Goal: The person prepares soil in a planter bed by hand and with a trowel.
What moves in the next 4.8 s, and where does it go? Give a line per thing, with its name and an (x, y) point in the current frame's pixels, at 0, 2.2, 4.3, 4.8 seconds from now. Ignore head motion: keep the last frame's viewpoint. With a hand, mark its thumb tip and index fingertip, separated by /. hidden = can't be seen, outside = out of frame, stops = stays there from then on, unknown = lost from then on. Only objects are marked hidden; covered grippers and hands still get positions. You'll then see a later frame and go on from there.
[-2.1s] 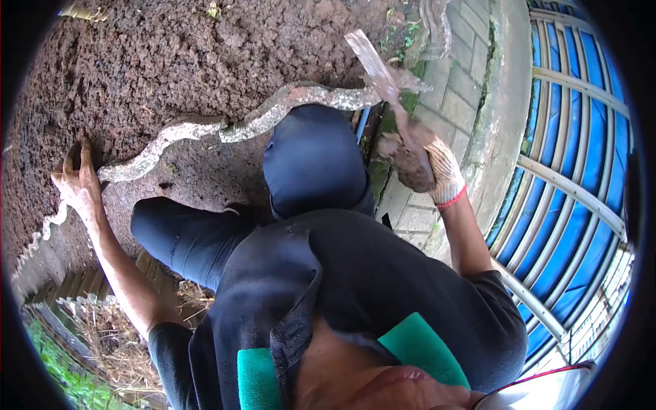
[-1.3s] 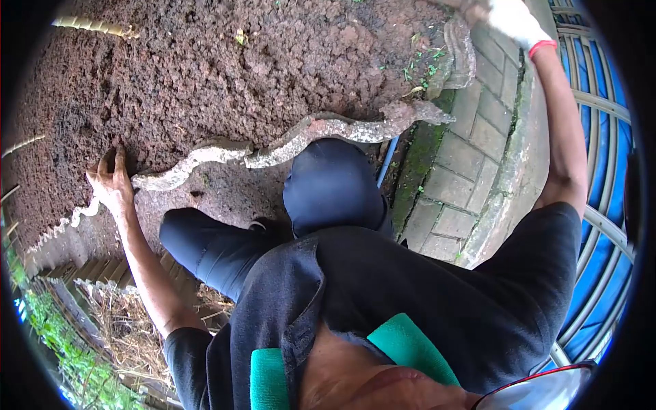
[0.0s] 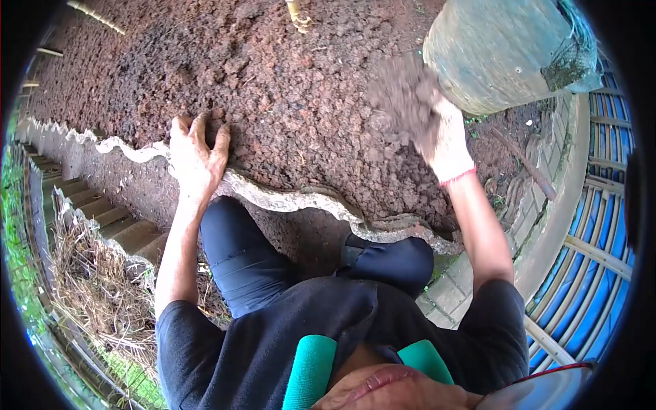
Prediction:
left hand: (223, 130)/(205, 115) (182, 121)/(170, 108) unknown
right hand: (428, 88)/(409, 69) outside unknown

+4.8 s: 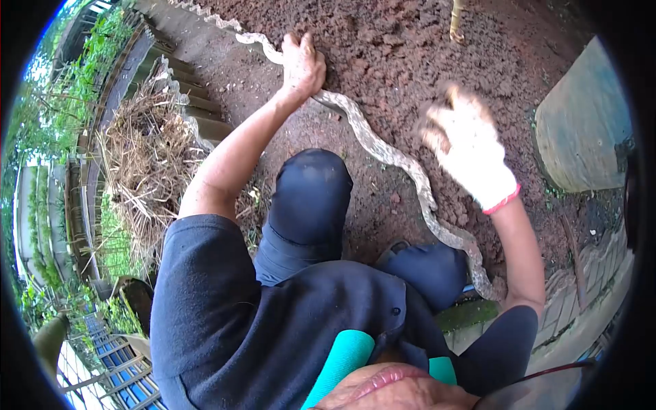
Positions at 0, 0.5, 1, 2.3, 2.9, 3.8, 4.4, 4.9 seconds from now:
left hand: (317, 53)/(308, 34) outside outside (461, 15)/(454, 6) (403, 32)/(405, 34) (397, 56)/(390, 54) (342, 27)/(345, 12) (356, 40)/(360, 19)
right hand: (430, 135)/(435, 107) (412, 85)/(448, 63) outside (396, 106)/(408, 90) (393, 104)/(410, 94) (420, 54)/(441, 41) (432, 151)/(465, 146) (423, 46)/(427, 36)

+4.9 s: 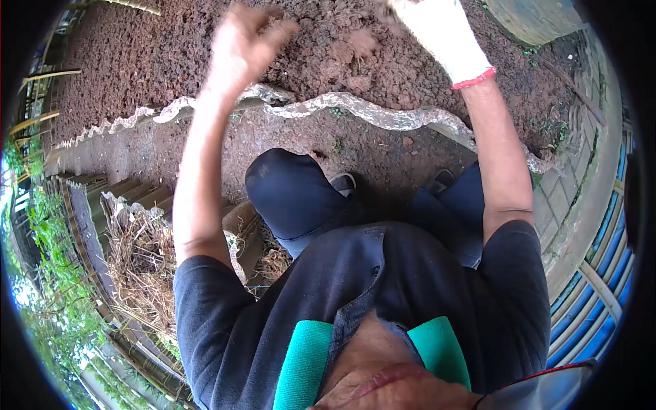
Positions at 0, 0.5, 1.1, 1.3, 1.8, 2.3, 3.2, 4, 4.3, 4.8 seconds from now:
left hand: (300, 30)/(277, 6) (339, 74)/(324, 54) (290, 42)/(288, 12) (320, 31)/(300, 5) (245, 50)/(225, 39) (246, 51)/(228, 44) (241, 53)/(227, 43) (241, 56)/(229, 43) (247, 53)/(236, 43) (245, 54)/(235, 42)
right hand: outside (368, 34)/(367, 7) (353, 26)/(350, 14) (355, 22)/(365, 11) (498, 84)/(494, 86) (481, 113)/(474, 90) outside (506, 78)/(492, 72) (488, 61)/(474, 59) (491, 30)/(473, 25)

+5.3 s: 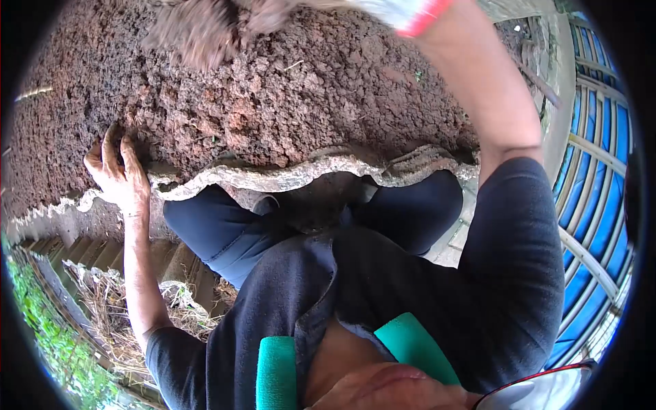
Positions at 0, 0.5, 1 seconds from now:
narrow muddy metal trowel: (536, 81) (536, 81) (516, 65)

